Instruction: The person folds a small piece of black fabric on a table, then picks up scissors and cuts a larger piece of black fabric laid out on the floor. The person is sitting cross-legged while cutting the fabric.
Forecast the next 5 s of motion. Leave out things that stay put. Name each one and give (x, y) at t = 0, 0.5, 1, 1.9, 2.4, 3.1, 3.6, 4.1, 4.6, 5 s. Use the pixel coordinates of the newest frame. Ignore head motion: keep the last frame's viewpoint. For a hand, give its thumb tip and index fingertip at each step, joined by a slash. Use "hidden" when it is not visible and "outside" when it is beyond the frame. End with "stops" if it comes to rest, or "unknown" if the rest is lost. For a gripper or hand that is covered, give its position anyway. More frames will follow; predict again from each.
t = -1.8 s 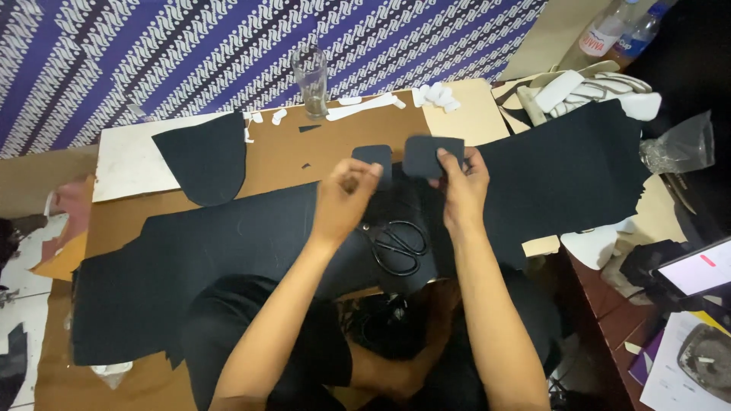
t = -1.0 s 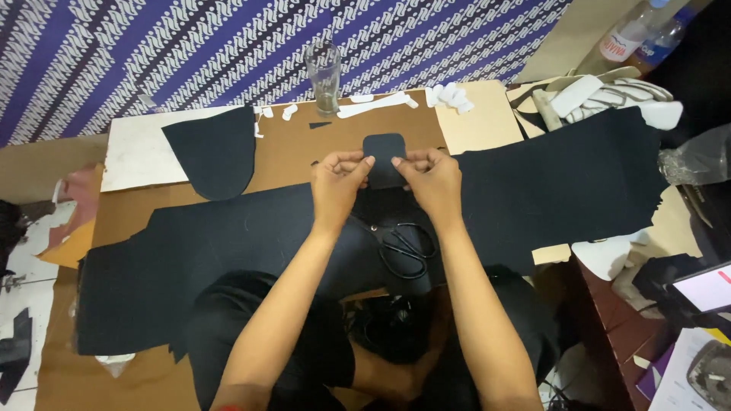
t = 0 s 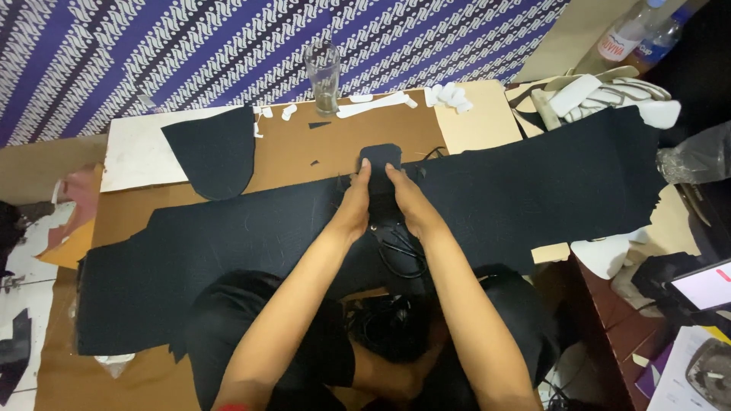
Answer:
stack of small black fabric pieces: (382, 183) (382, 183) (386, 171) (401, 111) (401, 108) (396, 115) (399, 114) (391, 86) (386, 75) (389, 79)
left hand: (368, 146)/(357, 165) (382, 153)/(367, 168) (394, 137)/(387, 146) (380, 87)/(374, 107) (370, 85)/(377, 114) (370, 85)/(393, 106) (390, 94)/(392, 111) (393, 57)/(384, 78) (398, 42)/(367, 72) (341, 70)/(352, 109)
right hand: (385, 158)/(400, 168) (375, 149)/(380, 163) (380, 143)/(393, 158) (386, 97)/(394, 121) (404, 68)/(414, 86) (383, 93)/(394, 104) (391, 100)/(398, 115) (394, 76)/(397, 98) (381, 57)/(391, 81) (404, 33)/(402, 72)

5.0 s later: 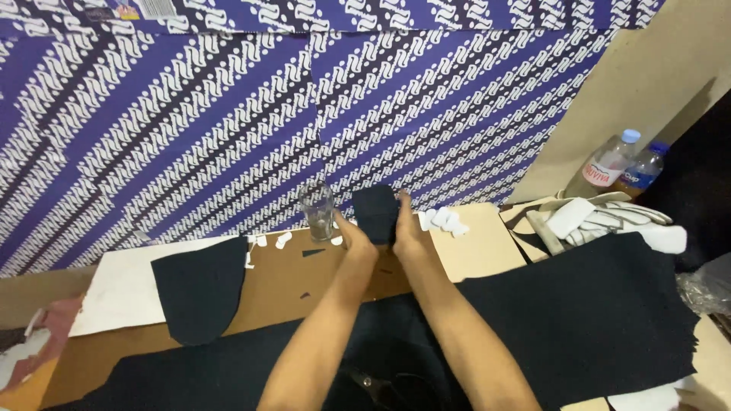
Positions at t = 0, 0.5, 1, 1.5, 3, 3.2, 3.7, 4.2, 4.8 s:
stack of small black fabric pieces: (376, 213) (379, 197) (379, 198) (379, 208) stops
black-handled scissors: (382, 390) (382, 390) (382, 390) (382, 390) (457, 356) (480, 363) (642, 397) (570, 359) outside
left hand: (331, 201)/(344, 231) (387, 226)/(361, 210) (373, 227)/(359, 221) (318, 289)/(326, 285) (386, 354)/(377, 321) (378, 359)/(368, 327) outside (341, 408)/outside (346, 405)/(354, 409)
right hand: (389, 173)/(391, 200) (427, 188)/(406, 204) (429, 198)/(406, 206) (386, 351)/(401, 339) (455, 377)/(474, 364) (471, 368)/(489, 356) (594, 380)/(613, 393) (543, 355)/(579, 353) (445, 387)/(461, 388)

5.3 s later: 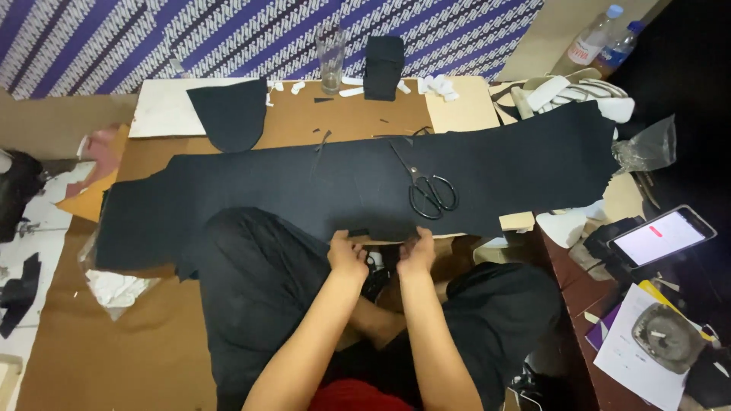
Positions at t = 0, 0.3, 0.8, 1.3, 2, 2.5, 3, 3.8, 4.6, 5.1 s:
black-handled scissors: (423, 184) (423, 184) (423, 184) (423, 184) (423, 184) (423, 184) (423, 187) (404, 244) (387, 265) (381, 250)
long black fabric sheet: (474, 179) (474, 180) (477, 183) (478, 180) (486, 193) (486, 191) (487, 184) (458, 182) stops
left hand: (348, 227)/(343, 241) (344, 224)/(345, 240) (350, 222)/(354, 238) (324, 198)/(332, 229) (327, 222)/(312, 235) (386, 210)/(364, 207) (404, 200)/(387, 193) (350, 191)/(324, 184) (352, 223)/(339, 204) (353, 228)/(334, 210)
right hand: (416, 223)/(415, 232) (416, 217)/(416, 227) (416, 200)/(422, 215) (449, 195)/(446, 224) (449, 208)/(461, 234) (449, 225)/(451, 234) (428, 207)/(445, 187) (399, 257)/(390, 266) (381, 275)/(371, 296) (375, 254)/(364, 277)

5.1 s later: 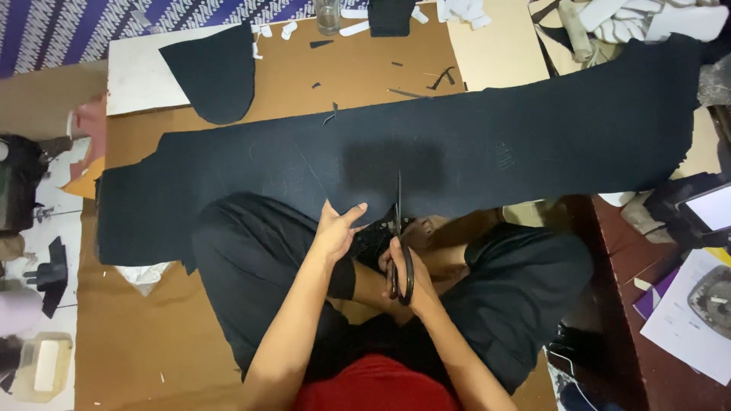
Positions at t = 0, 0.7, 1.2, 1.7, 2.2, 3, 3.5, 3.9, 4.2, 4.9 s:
black-handled scissors: (400, 242) (400, 239) (402, 242) (402, 238) (401, 243) (405, 240) (404, 239) (404, 238) (402, 230) (405, 215)
right hand: (394, 237)/(382, 259) (397, 236)/(382, 257) (398, 241)/(387, 261) (399, 236)/(390, 260) (390, 242)/(389, 267) (401, 237)/(394, 260) (394, 236)/(392, 267) (394, 236)/(389, 264) (392, 224)/(386, 250) (397, 206)/(389, 239)

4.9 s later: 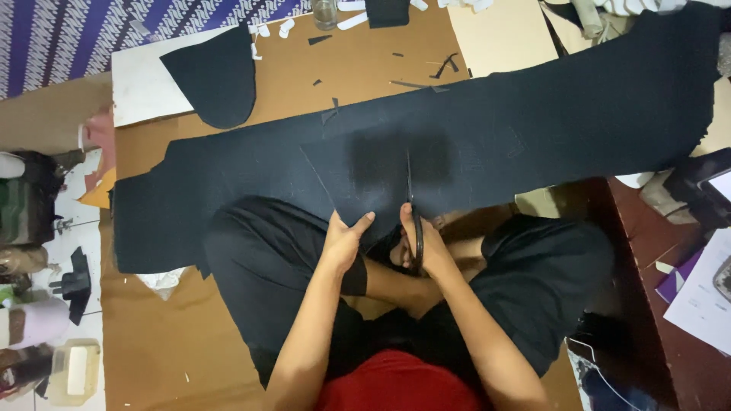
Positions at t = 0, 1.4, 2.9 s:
black-handled scissors: (412, 213) (409, 188) (466, 147)
long black fabric sheet: (503, 137) (500, 134) (544, 125)
left hand: (373, 212)/(354, 190) (371, 211)/(354, 188) (362, 223)/(356, 196)
right hand: (404, 203)/(398, 235) (398, 179)/(395, 213) (428, 145)/(434, 170)

